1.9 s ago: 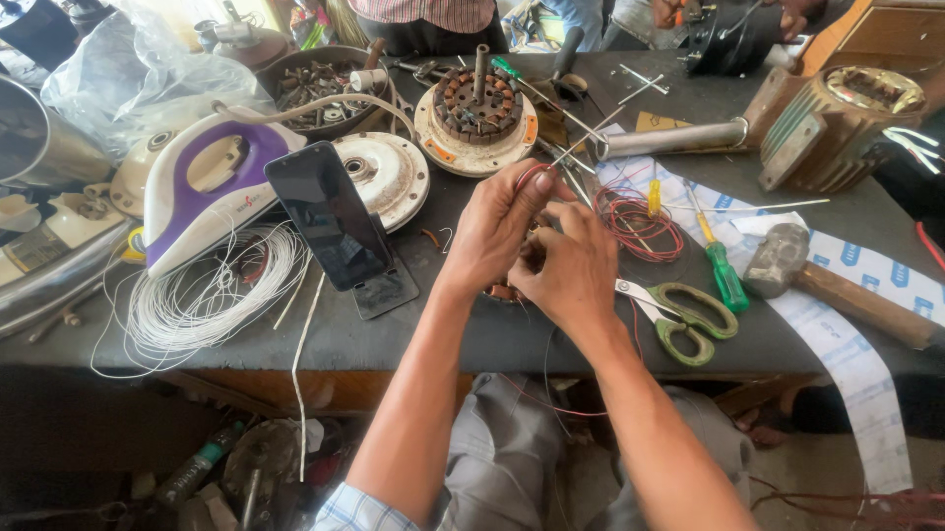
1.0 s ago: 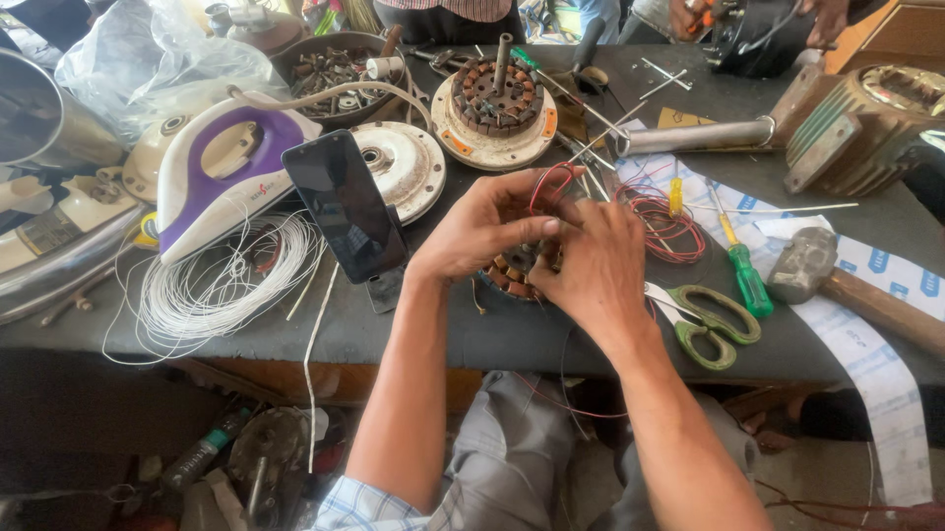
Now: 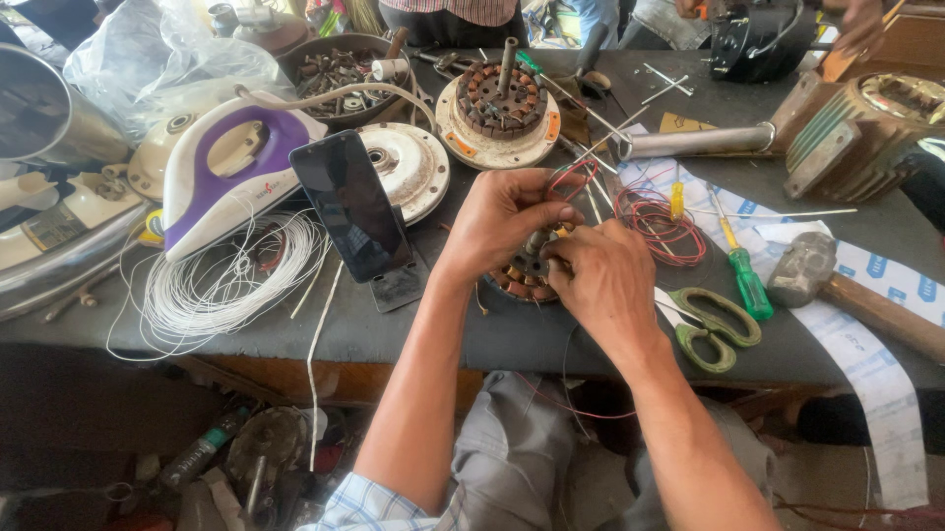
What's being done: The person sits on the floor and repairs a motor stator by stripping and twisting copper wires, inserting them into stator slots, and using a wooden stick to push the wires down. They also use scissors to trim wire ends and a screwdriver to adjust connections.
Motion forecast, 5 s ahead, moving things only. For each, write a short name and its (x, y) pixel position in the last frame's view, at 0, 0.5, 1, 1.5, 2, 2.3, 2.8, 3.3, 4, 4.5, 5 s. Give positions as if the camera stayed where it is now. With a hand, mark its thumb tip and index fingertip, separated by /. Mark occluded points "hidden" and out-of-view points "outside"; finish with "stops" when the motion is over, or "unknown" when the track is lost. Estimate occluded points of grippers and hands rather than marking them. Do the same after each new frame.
left hand: (572, 212)/(583, 180) (577, 198)/(593, 171) (586, 193)/(596, 180) (582, 199)/(585, 189) (583, 203)/(594, 192) (575, 196)/(597, 184) (576, 192)/(603, 185) (580, 203)/(602, 202) (543, 248)/(530, 175) (559, 265)/(535, 199) (561, 267)/(536, 198)
right hand: (555, 263)/(551, 252) (559, 263)/(552, 255) (564, 268)/(548, 251) (565, 271)/(545, 251) (562, 272)/(550, 259) (560, 278)/(542, 252) (561, 281)/(545, 257) (564, 286)/(546, 263) (576, 249)/(576, 230) (591, 245)/(589, 237) (580, 251)/(591, 253)

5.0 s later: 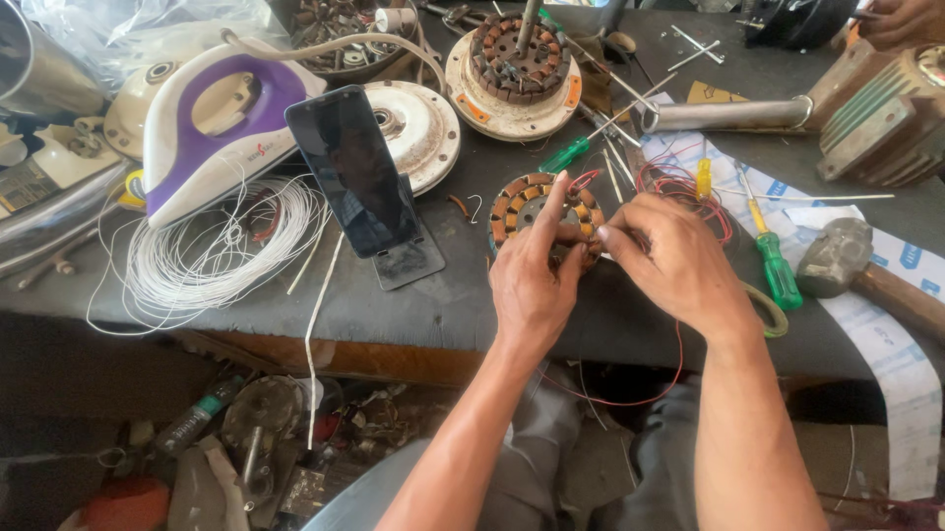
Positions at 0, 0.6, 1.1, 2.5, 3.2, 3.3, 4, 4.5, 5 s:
left hand: (582, 249)/(561, 171) (580, 250)/(561, 173) (577, 249)/(556, 172) (582, 252)/(560, 170) (578, 251)/(560, 172) (577, 251)/(560, 173) (567, 241)/(540, 167) (570, 249)/(562, 170) (575, 245)/(531, 166)
right hand: (605, 233)/(616, 235) (605, 245)/(615, 232) (621, 229)/(626, 221) (612, 246)/(618, 226) (604, 252)/(611, 234) (597, 250)/(607, 230) (602, 259)/(611, 238) (597, 244)/(605, 227) (602, 235)/(606, 221)

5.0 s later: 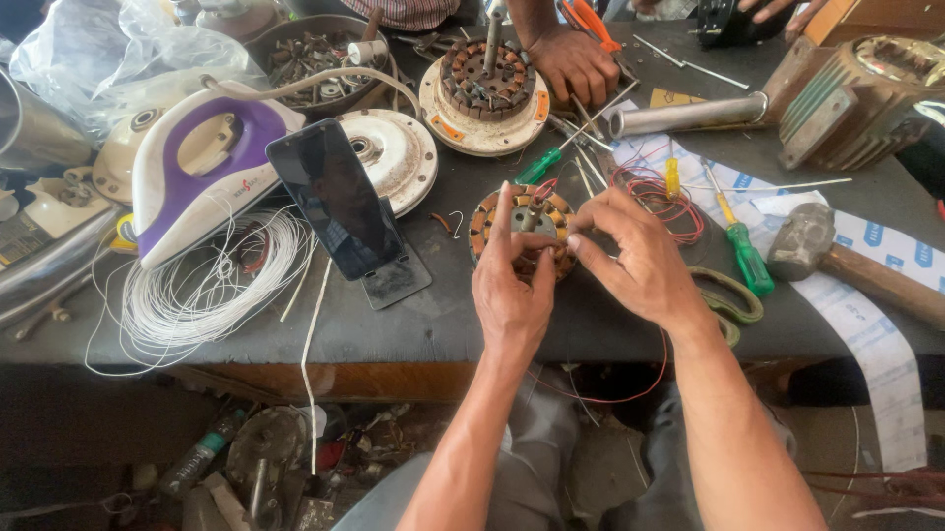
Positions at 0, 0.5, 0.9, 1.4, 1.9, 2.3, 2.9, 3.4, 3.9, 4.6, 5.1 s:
left hand: (548, 253)/(498, 182) (544, 251)/(485, 185) (542, 253)/(481, 186) (542, 249)/(485, 185) (537, 252)/(491, 187) (539, 250)/(492, 186) (533, 251)/(494, 188) (530, 250)/(488, 188) (536, 253)/(500, 192) (518, 238)/(487, 194) (510, 243)/(453, 192)
right hand: (571, 241)/(574, 228) (583, 242)/(584, 217) (563, 256)/(562, 220) (575, 238)/(572, 222) (557, 243)/(557, 227) (563, 249)/(552, 231) (554, 255)/(554, 237) (559, 254)/(561, 236) (552, 247)/(551, 228) (619, 220)/(623, 194) (701, 323)/(701, 283)

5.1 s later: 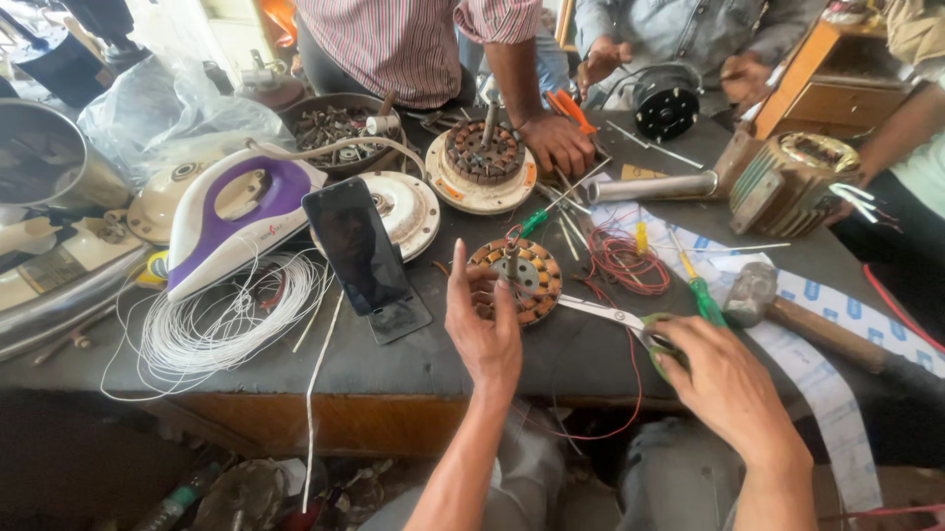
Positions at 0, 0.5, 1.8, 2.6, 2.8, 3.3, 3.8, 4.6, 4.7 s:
green-handled scissors: (642, 327) (666, 363) (598, 369) (589, 331) (590, 334) (584, 341) (578, 329) (598, 293) (611, 281)
left hand: (502, 284)/(457, 241) (510, 243)/(471, 182) (526, 252)/(488, 188) (521, 251)/(481, 185) (525, 252)/(479, 186) (528, 257)/(481, 189) (531, 260)/(482, 190) (537, 260)/(461, 191) (540, 258)/(467, 187)
right hand: (661, 358)/(660, 325) (695, 414)/(685, 345) (625, 409)/(585, 360) (593, 361)/(579, 315) (585, 373)/(579, 317) (566, 368)/(587, 297) (555, 370)/(583, 292) (608, 344)/(612, 273) (604, 331)/(627, 264)

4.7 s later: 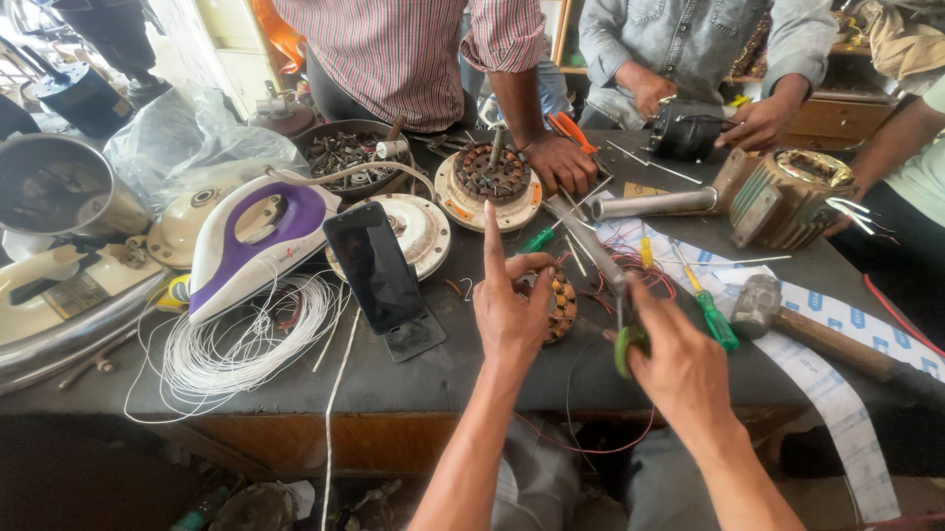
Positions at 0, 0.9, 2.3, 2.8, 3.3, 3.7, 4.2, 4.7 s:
green-handled scissors: (619, 289) (599, 304) (608, 319) (605, 325) (602, 316) (610, 308) (660, 289) (631, 327)
left hand: (549, 270)/(478, 205) (561, 261)/(523, 187) (570, 266)/(525, 196) (573, 263)/(526, 196) (571, 262)/(525, 196) (571, 260)/(520, 193) (570, 265)/(526, 191) (559, 263)/(544, 191)
right hand: (612, 339)/(632, 273) (577, 357)/(614, 291) (589, 369)/(624, 304) (583, 369)/(617, 315) (583, 363)/(615, 305) (601, 359)/(624, 295) (614, 333)/(672, 283) (620, 376)/(611, 312)

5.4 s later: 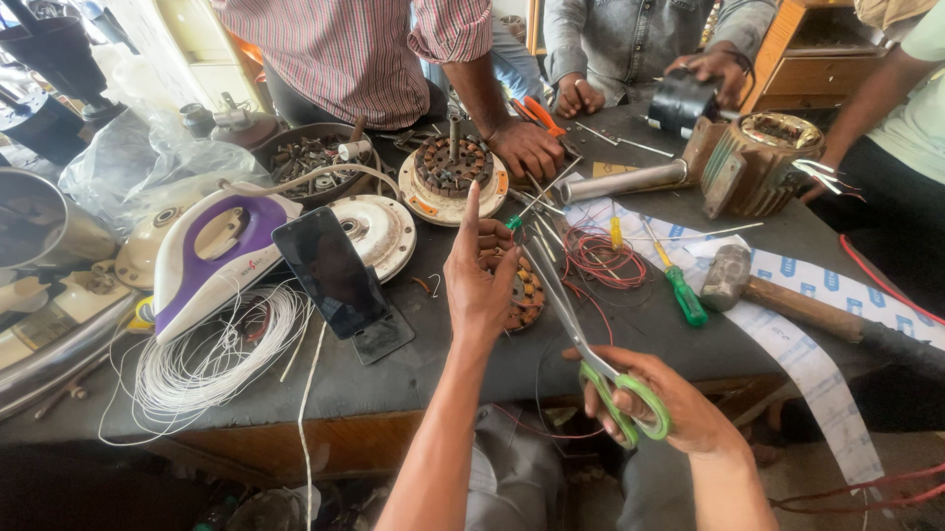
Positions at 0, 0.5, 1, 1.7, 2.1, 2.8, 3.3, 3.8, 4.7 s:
green-handled scissors: (585, 351) (561, 313) (555, 307) (559, 313) (587, 295) (581, 312) (581, 306) (560, 283) (543, 276)
left hand: (513, 253)/(474, 184) (514, 254)/(473, 184) (514, 251)/(462, 184) (512, 253)/(451, 184) (511, 251)/(461, 185) (519, 244)/(487, 180) (515, 257)/(498, 186) (513, 264)/(495, 198) (505, 247)/(476, 200)
right hand: (621, 400)/(569, 357) (571, 346)/(546, 309) (554, 340)/(533, 300) (542, 350)/(537, 305) (566, 334)/(565, 286) (558, 345)/(559, 295) (560, 341)/(560, 297) (550, 321)/(542, 272) (543, 325)/(547, 259)

